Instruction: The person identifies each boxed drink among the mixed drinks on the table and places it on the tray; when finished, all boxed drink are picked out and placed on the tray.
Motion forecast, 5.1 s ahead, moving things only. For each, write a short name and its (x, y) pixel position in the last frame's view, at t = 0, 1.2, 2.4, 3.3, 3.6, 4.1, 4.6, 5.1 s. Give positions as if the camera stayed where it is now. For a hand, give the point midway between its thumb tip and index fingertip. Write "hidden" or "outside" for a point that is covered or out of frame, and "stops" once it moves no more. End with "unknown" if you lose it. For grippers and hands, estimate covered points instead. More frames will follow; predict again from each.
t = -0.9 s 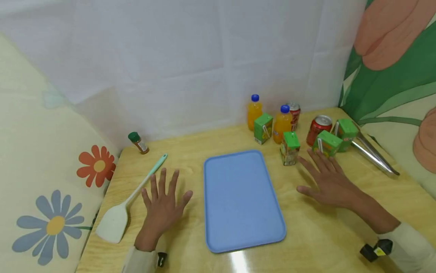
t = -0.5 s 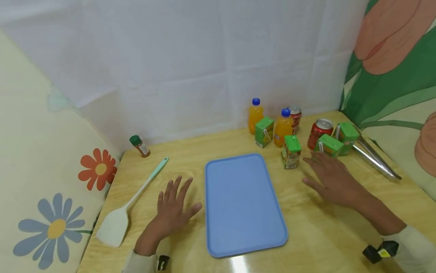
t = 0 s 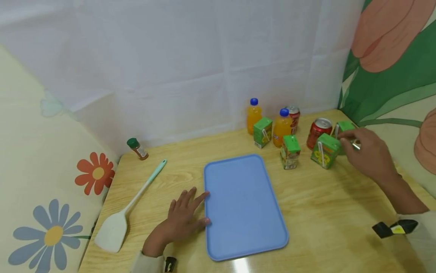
green juice box with straw: (343, 133) (346, 135) (331, 109) (256, 129) (240, 140) (221, 156) (216, 163) (216, 164)
right hand: (324, 139) (335, 133) (325, 99) (247, 122) (230, 133) (210, 149) (204, 156) (208, 154)

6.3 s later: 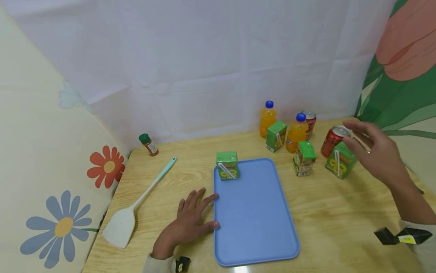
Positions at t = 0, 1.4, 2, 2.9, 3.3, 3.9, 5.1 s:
green juice box with straw: (341, 161) (346, 158) (342, 134) (283, 140) (268, 150) (258, 161) (258, 161)
right hand: (328, 132) (339, 147) (334, 121) (273, 127) (256, 139) (245, 150) (280, 138)

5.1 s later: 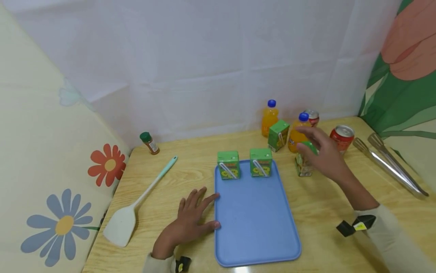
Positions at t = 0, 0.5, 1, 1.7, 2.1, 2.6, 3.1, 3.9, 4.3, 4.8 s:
green and brown drink carton: (305, 161) (307, 158) (308, 159) (307, 152) (297, 149) (267, 160) (241, 177) (227, 192) stops
right hand: (282, 138) (290, 148) (293, 150) (295, 141) (285, 140) (254, 151) (226, 168) (212, 182) (221, 170) (254, 126)

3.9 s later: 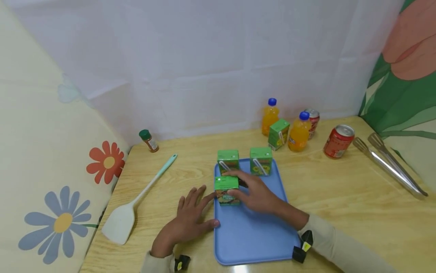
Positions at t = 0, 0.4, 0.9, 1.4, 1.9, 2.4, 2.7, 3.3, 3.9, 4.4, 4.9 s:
green juice box with straw: (278, 134) (278, 134) (278, 134) (278, 134) (273, 135) (272, 135) (272, 137) (273, 139) (273, 134) (277, 125) (271, 147)
right hand: (212, 181) (221, 169) (255, 125) (260, 124) (260, 127) (260, 132) (257, 131) (262, 134) (262, 131) (267, 122) (260, 144)

